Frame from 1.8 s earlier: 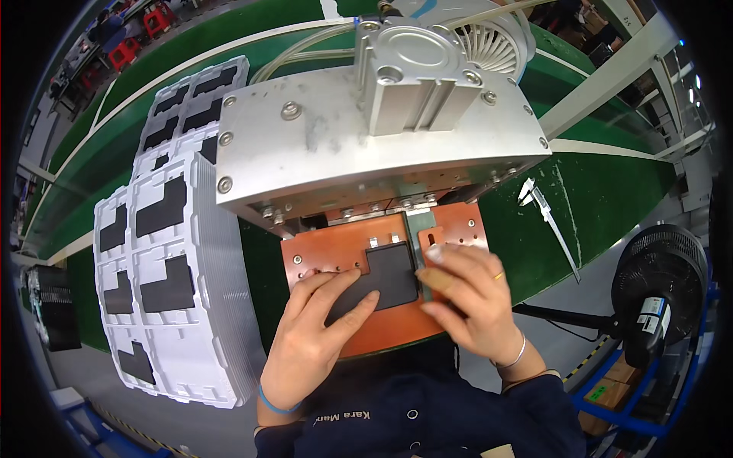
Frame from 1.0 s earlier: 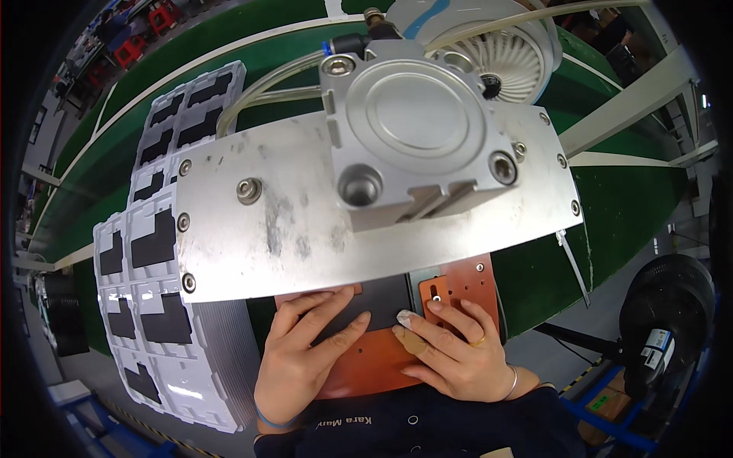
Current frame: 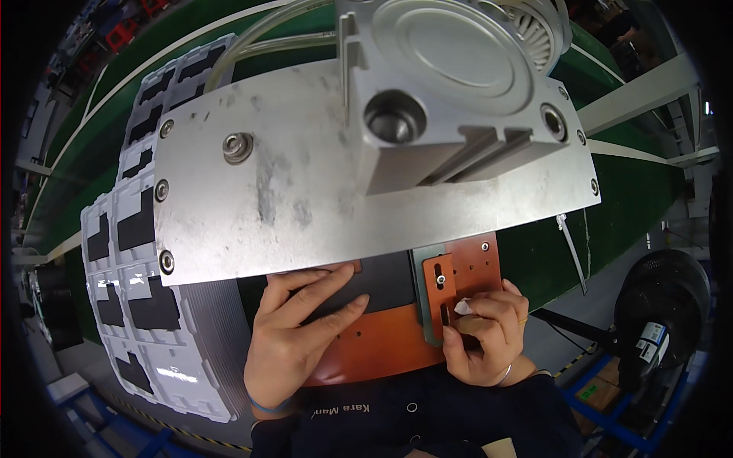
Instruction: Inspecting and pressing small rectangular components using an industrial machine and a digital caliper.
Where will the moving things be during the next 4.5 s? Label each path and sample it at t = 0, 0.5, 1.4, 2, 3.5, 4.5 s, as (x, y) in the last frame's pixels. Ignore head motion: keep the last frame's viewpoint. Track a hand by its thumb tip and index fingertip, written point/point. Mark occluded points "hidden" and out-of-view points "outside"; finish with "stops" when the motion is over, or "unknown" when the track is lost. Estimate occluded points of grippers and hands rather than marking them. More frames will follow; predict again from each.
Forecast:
digital caliper: (567, 235) (567, 235) (567, 235) (567, 235) (478, 272) (475, 274)
black L-shaped battery cell: (372, 285) (374, 285) (361, 356) (337, 365) (344, 360) (343, 357)
left hand: (353, 322)/(367, 299) (353, 323)/(368, 301) (348, 375)/(324, 369) (335, 357)/(327, 338) (365, 339)/(364, 323) (364, 335)/(362, 317)
right hand: (434, 331)/(449, 326) (401, 347)/(399, 311) (395, 361)/(391, 345) (566, 235)/(582, 213) (477, 313)/(510, 271) (476, 313)/(510, 272)

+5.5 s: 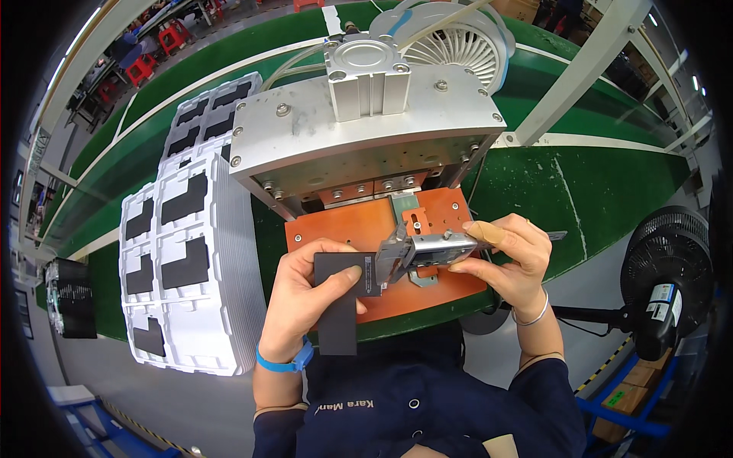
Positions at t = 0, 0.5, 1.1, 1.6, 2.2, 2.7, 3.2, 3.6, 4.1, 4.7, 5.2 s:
digital caliper: (450, 247) (453, 248) (566, 198) (557, 201) (555, 199) (557, 202) (557, 198) (558, 197) (558, 196) (556, 195) (553, 192)
black L-shaped battery cell: (340, 293) (344, 290) (177, 325) (219, 333) (215, 332) (202, 337) stops
left hand: (357, 270)/(356, 258) (358, 266)/(358, 256) (188, 349)/(170, 326) (233, 350)/(203, 319) (240, 346)/(201, 320) (197, 343)/(158, 322) (138, 315)/(143, 332) (146, 315)/(144, 326) (145, 314)/(147, 320) (148, 326)/(152, 314) (133, 329)/(142, 312)
right hand: (450, 268)/(463, 224) (452, 269)/(465, 225) (562, 208)/(569, 193) (555, 204)/(565, 198) (554, 204)/(562, 194) (562, 204)/(568, 196) stops

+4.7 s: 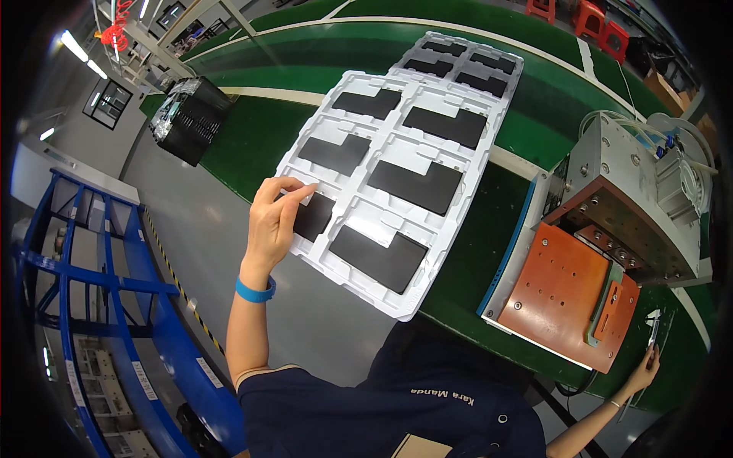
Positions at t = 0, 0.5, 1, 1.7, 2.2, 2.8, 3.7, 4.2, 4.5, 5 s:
black L-shaped battery cell: (379, 258) (379, 258) (379, 258) (385, 260) (471, 81) (458, 112) (508, 112) stops
white plastic tray of cells: (369, 168) (369, 168) (368, 166) (352, 152) (439, 27) (442, 71) (459, 72) stops
black L-shaped battery cell: hidden hidden hidden hidden (358, 114) (358, 114) (366, 104) (476, 315) (558, 310) (551, 319)
left hand: (305, 202)/(317, 194) (284, 193)/(304, 184) (281, 177)/(270, 187) (264, 137)/(279, 126) (358, 14)/(367, 17) (385, 48)/(389, 50) (375, 102)/(348, 102) (492, 334)/(450, 315) (555, 320)/(547, 296) (530, 337)/(551, 318)
right hand: (652, 350)/(657, 346) (654, 348)/(659, 345) (643, 358)/(655, 354) (570, 339)/(586, 330) (561, 352)/(581, 337) (556, 374)/(577, 359) (579, 362)/(597, 349) (598, 352)/(610, 341) (584, 330)/(592, 318) (572, 310)/(578, 297)

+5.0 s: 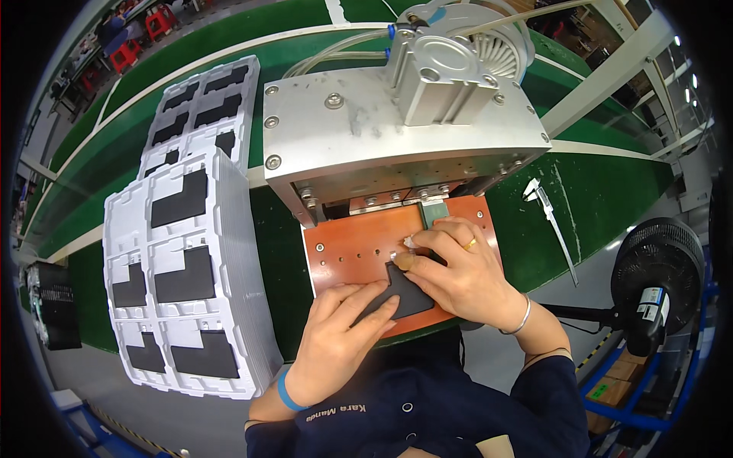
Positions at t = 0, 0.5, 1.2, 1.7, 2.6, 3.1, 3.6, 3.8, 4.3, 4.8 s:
black L-shaped battery cell: (396, 297) (398, 295) (395, 270) (390, 249) (388, 269) (387, 249) (400, 295) (392, 312) (345, 336) (118, 214)
left hand: (387, 327)/(392, 300) (381, 333)/(397, 308) (379, 308)/(394, 282) (378, 283)/(391, 257) (380, 285)/(392, 262) (376, 286)/(389, 263) (372, 338)/(392, 320) (359, 354)/(381, 337) (289, 381)/(297, 358) (108, 227)/(105, 216)
right hand: (414, 272)/(409, 258) (434, 274)/(431, 268) (439, 298)/(440, 266) (431, 307)/(425, 269) (423, 321)/(417, 280) (425, 314)/(418, 271) (438, 256)/(426, 260) (430, 265)/(414, 277) (364, 333)/(361, 320) (399, 322)/(389, 309)

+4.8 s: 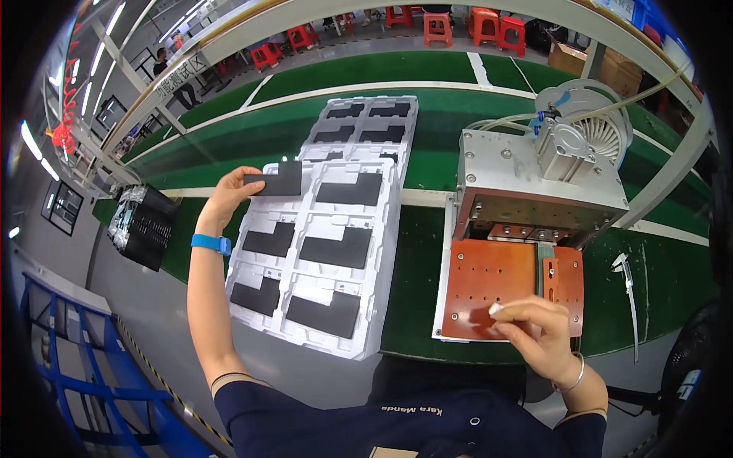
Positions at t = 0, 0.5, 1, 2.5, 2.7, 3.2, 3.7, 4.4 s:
black L-shaped battery cell: (350, 191) (350, 191) (349, 183) (499, 315) (498, 317) (503, 301) (508, 270) (502, 281)
left hand: (262, 187)/(261, 178) (276, 183)/(275, 174) (352, 196)/(324, 190) (470, 344)/(493, 327) (468, 346)/(492, 329) (477, 333)/(497, 314) (486, 302)/(505, 280) (487, 305)/(506, 283)
right hand: (500, 327)/(498, 312) (525, 328)/(521, 320) (546, 331)/(543, 323) (530, 309)/(529, 300) (524, 315)/(522, 303) (538, 315)/(548, 294) (519, 333)/(524, 300) (509, 342)/(515, 310)

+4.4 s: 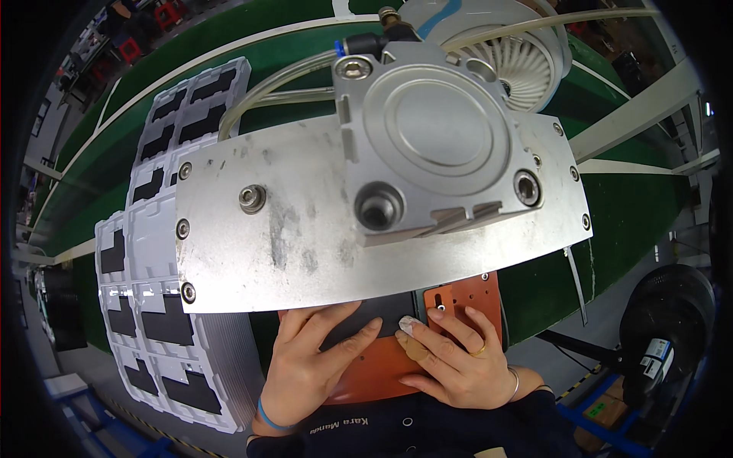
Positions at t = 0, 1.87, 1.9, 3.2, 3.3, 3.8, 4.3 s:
black L-shaped battery cell: (373, 316) (160, 245) stops
black L-shaped battery cell: (168, 325) (168, 325) (168, 325) (377, 365) (375, 366) (374, 368) (377, 359)
left hand: (360, 348)/(377, 322) (150, 237)/(149, 218) (151, 251)/(147, 236) (369, 391)/(366, 369) (366, 390)/(367, 371) (356, 395)/(375, 375) (354, 396)/(373, 376)
right hand: (404, 378)/(403, 342) (435, 337)/(446, 314) (436, 337)/(447, 314) (398, 347)/(391, 335) (395, 346)/(387, 336) (415, 343)/(412, 343) (422, 332)/(415, 324)

